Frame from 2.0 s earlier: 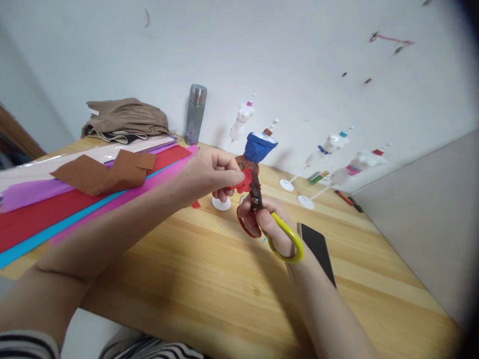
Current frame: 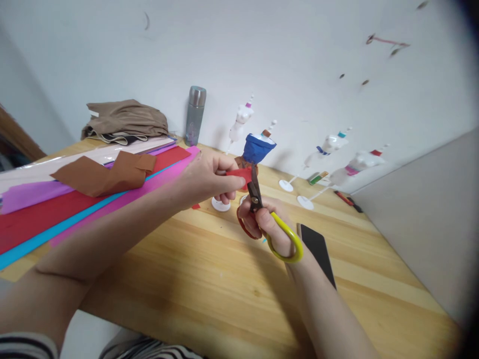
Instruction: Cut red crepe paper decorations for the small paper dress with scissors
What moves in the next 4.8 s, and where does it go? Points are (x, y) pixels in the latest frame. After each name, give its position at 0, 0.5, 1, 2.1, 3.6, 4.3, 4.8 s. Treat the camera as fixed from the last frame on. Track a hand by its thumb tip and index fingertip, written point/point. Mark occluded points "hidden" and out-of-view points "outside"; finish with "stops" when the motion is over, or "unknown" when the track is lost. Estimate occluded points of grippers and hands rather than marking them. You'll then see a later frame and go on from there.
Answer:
small red crepe paper piece: (242, 177) (242, 177) (241, 175) (240, 174) (239, 171) (238, 168) (238, 167)
left hand: (241, 185)/(239, 190) (241, 185)/(237, 190) (240, 185)/(236, 191) (237, 184)/(234, 190) (238, 180)/(233, 188) (237, 178)/(230, 184) (243, 177)/(238, 182)
right hand: (257, 210)/(244, 221) (256, 211)/(245, 222) (257, 211)/(246, 223) (256, 211)/(247, 224) (255, 210)/(249, 225) (254, 211)/(251, 227) (245, 210)/(248, 222)

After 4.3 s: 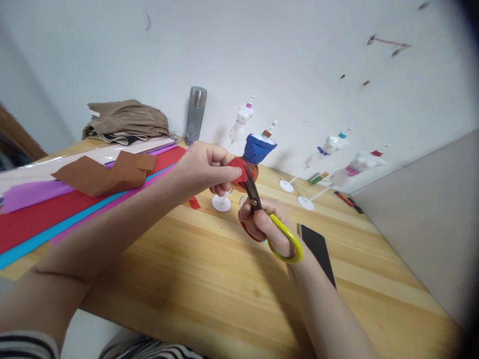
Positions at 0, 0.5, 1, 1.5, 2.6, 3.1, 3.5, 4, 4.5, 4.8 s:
scissors with yellow and red handles: (257, 205) (257, 204) (256, 206) (329, 194) (288, 187) (279, 190) (266, 202) (253, 205) (245, 204) (245, 201)
small red crepe paper piece: (239, 169) (238, 167) (238, 161) (249, 186) (253, 203) (246, 202) (236, 176) (225, 159) (230, 163) (230, 161)
left hand: (237, 178)/(230, 184) (243, 178)/(239, 182) (242, 167)/(236, 171) (250, 190)/(240, 195) (265, 175)/(244, 205) (246, 203)/(243, 210) (233, 177)/(232, 183) (228, 157)/(228, 160) (232, 164)/(230, 169) (233, 163)/(219, 172)
right hand: (254, 211)/(251, 228) (246, 210)/(248, 222) (241, 212)/(241, 213) (271, 205)/(285, 194) (252, 202)/(261, 194) (247, 202)/(256, 194) (273, 209)/(244, 213) (254, 209)/(239, 225) (243, 206)/(232, 220) (244, 203)/(232, 217)

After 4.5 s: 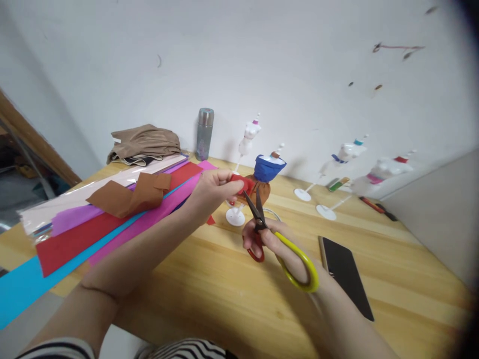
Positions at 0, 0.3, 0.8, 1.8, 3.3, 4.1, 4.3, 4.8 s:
small red crepe paper piece: (242, 184) (243, 184) (243, 185) (251, 200) (252, 201) (256, 199) stops
left hand: (245, 185)/(243, 190) (246, 186)/(233, 194) (244, 185)/(234, 195) (255, 202)/(253, 213) (252, 203)/(250, 215) (256, 205)/(251, 215) (252, 205)/(251, 215) (251, 202)/(249, 212)
right hand: (259, 229)/(249, 241) (260, 227)/(249, 237) (259, 226)/(247, 232) (257, 226)/(243, 228) (266, 230)/(249, 231) (270, 227)/(252, 232) (269, 227)/(252, 232) (268, 232)/(253, 235)

